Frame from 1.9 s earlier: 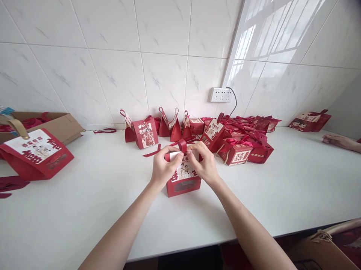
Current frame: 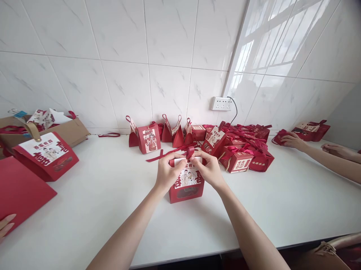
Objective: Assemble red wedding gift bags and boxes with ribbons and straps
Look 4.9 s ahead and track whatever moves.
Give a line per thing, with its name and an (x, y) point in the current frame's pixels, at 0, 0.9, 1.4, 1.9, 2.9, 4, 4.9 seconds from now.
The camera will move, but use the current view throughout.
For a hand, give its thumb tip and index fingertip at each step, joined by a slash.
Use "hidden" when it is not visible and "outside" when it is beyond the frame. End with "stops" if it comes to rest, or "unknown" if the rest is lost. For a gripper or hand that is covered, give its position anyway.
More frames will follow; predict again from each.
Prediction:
left hand: (185, 160)/(186, 162) (186, 159)/(186, 160) (186, 159)/(186, 160) (189, 161)/(186, 160) (179, 155)/(188, 159) (190, 164)/(182, 165) (191, 163)/(189, 162)
right hand: (191, 158)/(189, 160) (192, 158)/(189, 160) (192, 159)/(190, 161) (192, 159)/(191, 161) (192, 157)/(195, 151) (195, 160)/(196, 158) (192, 160)/(193, 161)

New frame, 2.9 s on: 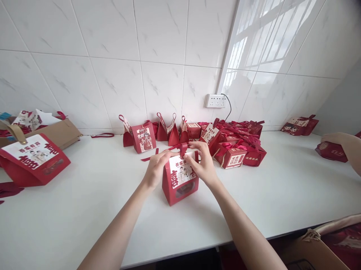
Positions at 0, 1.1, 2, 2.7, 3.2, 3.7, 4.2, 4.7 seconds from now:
red wedding gift bag with window and strap: (180, 178) (182, 181) (181, 183) (181, 185) (180, 203) (190, 191) (183, 180) (182, 180)
left hand: (173, 153)/(182, 157) (184, 162)/(176, 163) (185, 161)/(183, 160) (183, 156)/(182, 158) (180, 152)/(185, 155) (190, 168)/(186, 166) (182, 160)/(181, 161) (183, 158)/(183, 161)
right hand: (186, 155)/(189, 149) (189, 157)/(190, 156) (186, 158)/(187, 158) (184, 161)/(183, 161) (192, 165)/(192, 167) (202, 148)/(194, 152) (187, 160)/(187, 162) (185, 160)/(186, 162)

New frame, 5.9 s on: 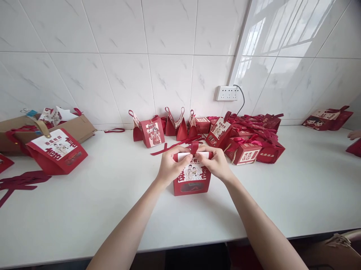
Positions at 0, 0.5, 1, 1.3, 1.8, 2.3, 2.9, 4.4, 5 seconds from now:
red wedding gift bag with window and strap: (192, 174) (194, 175) (193, 176) (194, 175) (192, 175) (192, 175) (192, 175) (193, 175) (194, 161)
left hand: (192, 155)/(192, 154) (192, 155)/(192, 155) (192, 157)/(192, 155) (193, 157)/(191, 156) (192, 155)/(190, 158) (191, 155)/(189, 157) (191, 155)/(191, 157) (190, 155)/(189, 157) (174, 145)/(183, 152)
right hand: (196, 154)/(193, 158) (197, 155)/(194, 158) (196, 155)/(196, 159) (196, 156)/(195, 158) (196, 156)/(192, 157) (195, 155)/(194, 157) (196, 156)/(193, 157) (196, 154)/(194, 157) (205, 142)/(202, 148)

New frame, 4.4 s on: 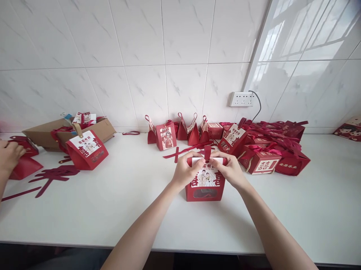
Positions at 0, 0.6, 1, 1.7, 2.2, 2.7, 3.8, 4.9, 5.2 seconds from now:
red wedding gift bag with window and strap: (205, 179) (206, 166) (209, 166) (202, 172) (203, 189) (207, 209) (209, 181) (220, 201) (201, 175)
left hand: (203, 159)/(202, 161) (187, 149)/(196, 156) (189, 148)/(199, 152) (196, 154)/(188, 160) (189, 153)/(186, 165) (194, 154)/(198, 160) (207, 163)/(201, 158) (211, 167)/(206, 167) (202, 155)/(193, 159)
right hand: (209, 159)/(206, 161) (218, 147)/(214, 153) unknown

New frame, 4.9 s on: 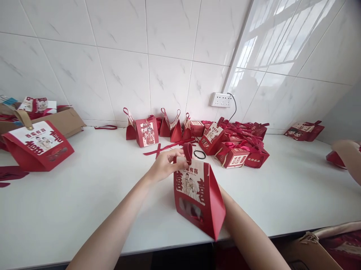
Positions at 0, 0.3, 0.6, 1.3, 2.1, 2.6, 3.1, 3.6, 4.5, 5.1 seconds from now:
red wedding gift bag with window and strap: (197, 197) (181, 172) (182, 174) (179, 173) (183, 180) (184, 180) (184, 180) (184, 180) (241, 194) (187, 177)
left hand: (191, 164)/(186, 164) (182, 152)/(174, 156) (182, 154)/(180, 155) (173, 146)/(171, 148) (182, 154)/(181, 156) (181, 155)/(180, 157) (183, 153)/(180, 157) (183, 153)/(181, 156) (184, 159)/(188, 166) (182, 153)/(176, 159)

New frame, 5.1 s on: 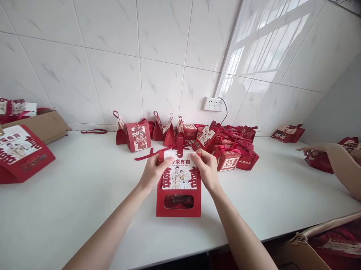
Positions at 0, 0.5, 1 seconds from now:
red wedding gift bag with window and strap: (179, 184) (179, 185) (241, 233)
left hand: (174, 158)/(169, 164) (172, 158)/(164, 166) (228, 183)/(217, 189)
right hand: (192, 152)/(200, 164) (191, 152)/(198, 163) (266, 217)/(256, 205)

